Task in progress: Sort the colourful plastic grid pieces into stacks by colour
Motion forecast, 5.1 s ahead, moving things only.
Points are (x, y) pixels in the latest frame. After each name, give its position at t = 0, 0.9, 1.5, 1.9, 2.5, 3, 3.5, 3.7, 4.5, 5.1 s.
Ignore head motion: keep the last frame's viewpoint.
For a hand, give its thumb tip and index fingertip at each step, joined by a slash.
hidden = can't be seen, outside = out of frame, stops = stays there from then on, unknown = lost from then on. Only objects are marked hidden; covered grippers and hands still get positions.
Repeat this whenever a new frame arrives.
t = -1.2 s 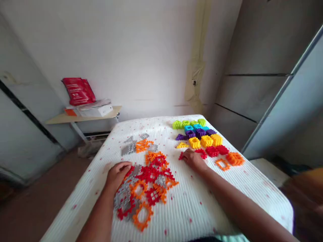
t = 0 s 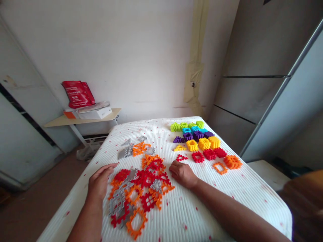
red square grid piece: (145, 178) (145, 178) (145, 178) (145, 178) (145, 178) (145, 178) (145, 178) (149, 177) (149, 170) (165, 163)
left hand: (113, 167)/(113, 165) (113, 167)/(114, 166) (118, 166)/(118, 166) (115, 168)/(117, 167) (117, 171)/(118, 168) (142, 189)/(148, 173) (145, 183)/(149, 174) (145, 183)/(152, 170) (145, 177)/(149, 166) (163, 169)/(165, 157)
right hand: (173, 171)/(173, 175) (174, 171)/(172, 175) (172, 170)/(171, 174) (172, 170)/(172, 174) (169, 167)/(169, 170) (169, 166)/(170, 170) (170, 167)/(169, 170) (169, 167)/(169, 169) (170, 167)/(169, 169) (169, 166)/(167, 159)

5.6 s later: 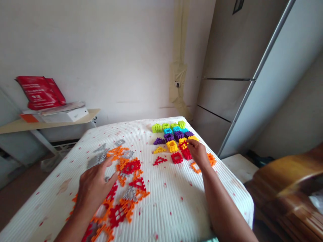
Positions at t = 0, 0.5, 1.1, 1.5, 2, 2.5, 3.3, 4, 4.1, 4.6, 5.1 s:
red square grid piece: (184, 145) (195, 147) (196, 149) (197, 150) stops
red square lattice piece: (87, 188) (87, 188) (87, 188) (87, 188) (88, 187) (140, 178) (154, 179) (173, 158) (182, 152) (188, 153) (188, 152)
left hand: (115, 171)/(114, 157) (78, 181)/(76, 171) (78, 180)/(81, 175) (64, 190)/(72, 182) (88, 192)/(87, 184) (140, 184)/(135, 166) (146, 186)/(143, 170) (55, 208)/(55, 202) (59, 207)/(59, 201) (62, 205)/(63, 199) (85, 201)/(91, 196)
right hand: (189, 145)/(184, 141) (195, 150)/(190, 147) (184, 154)/(188, 150) (184, 152)/(190, 151) (162, 174)/(162, 177) (163, 172)/(162, 174) (158, 173)/(157, 171) (171, 163)/(173, 156) (180, 155)/(184, 149) (186, 153)/(191, 152) (177, 158)/(177, 156)

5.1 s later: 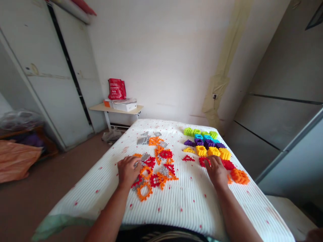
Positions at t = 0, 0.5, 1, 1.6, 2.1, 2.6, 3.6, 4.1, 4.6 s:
red square frame piece: (150, 162) (150, 162) (151, 159) (184, 164) (185, 169) (186, 171) (204, 160) stops
left hand: (139, 162)/(141, 161) (145, 165)/(150, 162) (148, 160)/(151, 160) (181, 170)/(182, 170) (177, 172)/(184, 165) (175, 172)/(183, 164) (175, 173)/(181, 174) (168, 160)/(171, 159) (165, 157)/(163, 154)
right hand: (206, 160)/(206, 159) (197, 165)/(195, 165) (196, 165)/(194, 166) (190, 167)/(189, 162) (189, 169)/(186, 166) (184, 174)/(186, 170) (203, 162)/(206, 162) (194, 165)/(192, 164) (190, 168)/(190, 173)

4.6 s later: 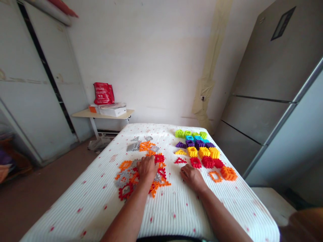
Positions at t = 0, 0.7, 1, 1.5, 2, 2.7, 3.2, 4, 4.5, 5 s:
red square frame piece: (158, 159) (176, 168) (178, 171) (180, 174) (189, 162) (195, 160) (196, 160) (196, 160) (196, 160) hidden
red square frame piece: hidden (160, 158) (160, 158) (160, 158) (160, 158) (160, 158) (161, 159) (175, 164) (177, 166) (195, 159)
left hand: (157, 163)/(154, 159) (173, 173)/(175, 167) (175, 177)/(178, 170) (169, 174)/(175, 172) (164, 175)/(171, 174) (165, 175)/(172, 174) (159, 162)/(159, 162) (171, 163)/(171, 161) (172, 166)/(172, 161) (173, 167)/(172, 160)
right hand: (182, 171)/(183, 176) (182, 168)/(180, 163) (182, 170)/(179, 168) (182, 172)/(183, 171) (187, 166)/(190, 160) (193, 162)/(197, 159) (181, 172)/(182, 177) (182, 169)/(183, 160) (180, 172)/(179, 161) (198, 163)/(197, 155)

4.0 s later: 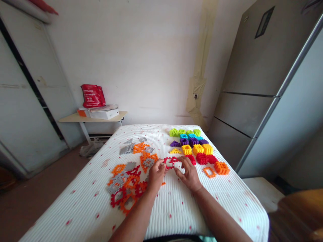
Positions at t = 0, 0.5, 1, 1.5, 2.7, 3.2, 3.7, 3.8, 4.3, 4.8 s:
red square frame piece: (170, 163) (171, 166) (189, 157) stops
orange square frame piece: (139, 147) (139, 147) (139, 147) (139, 147) (139, 147) (141, 146) (163, 162) (168, 168) (170, 174) (173, 171)
left hand: (165, 163)/(165, 161) (166, 166)/(166, 161) (167, 167)/(167, 160) (167, 168)/(167, 161) (143, 152)/(146, 149) (142, 149)/(143, 149) (159, 161)/(158, 154) (166, 167)/(164, 159) (167, 169)/(166, 162) (166, 167)/(165, 161)
right hand: (176, 169)/(177, 159) (174, 171)/(172, 160) (192, 161)/(191, 153) (192, 161)/(189, 158) (180, 174)/(175, 177) (178, 174)/(176, 176) (178, 171)/(174, 169) (173, 173)/(173, 164) (171, 180)/(169, 168) (174, 177)/(174, 169)

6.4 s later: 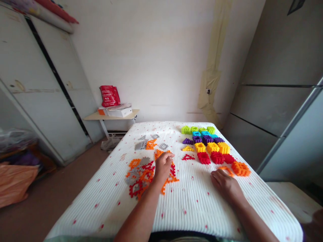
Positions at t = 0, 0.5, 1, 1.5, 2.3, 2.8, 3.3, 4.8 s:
orange square frame piece: (173, 179) (173, 179) (173, 179) (173, 179) (173, 179) (171, 179) (171, 178) (199, 167)
left hand: (169, 157)/(173, 156) (147, 153)/(151, 151) (155, 160)/(157, 153) (158, 157)/(161, 157) (156, 157)/(161, 156) (123, 164)/(127, 161) (128, 165)/(131, 162) (128, 166)/(131, 163)
right hand: (213, 176)/(212, 179) (211, 176)/(211, 180) (211, 175)/(211, 180) (211, 175)/(211, 180) (187, 174)/(189, 179) (175, 183)/(174, 181) (175, 180)/(176, 184) (205, 173)/(200, 166)

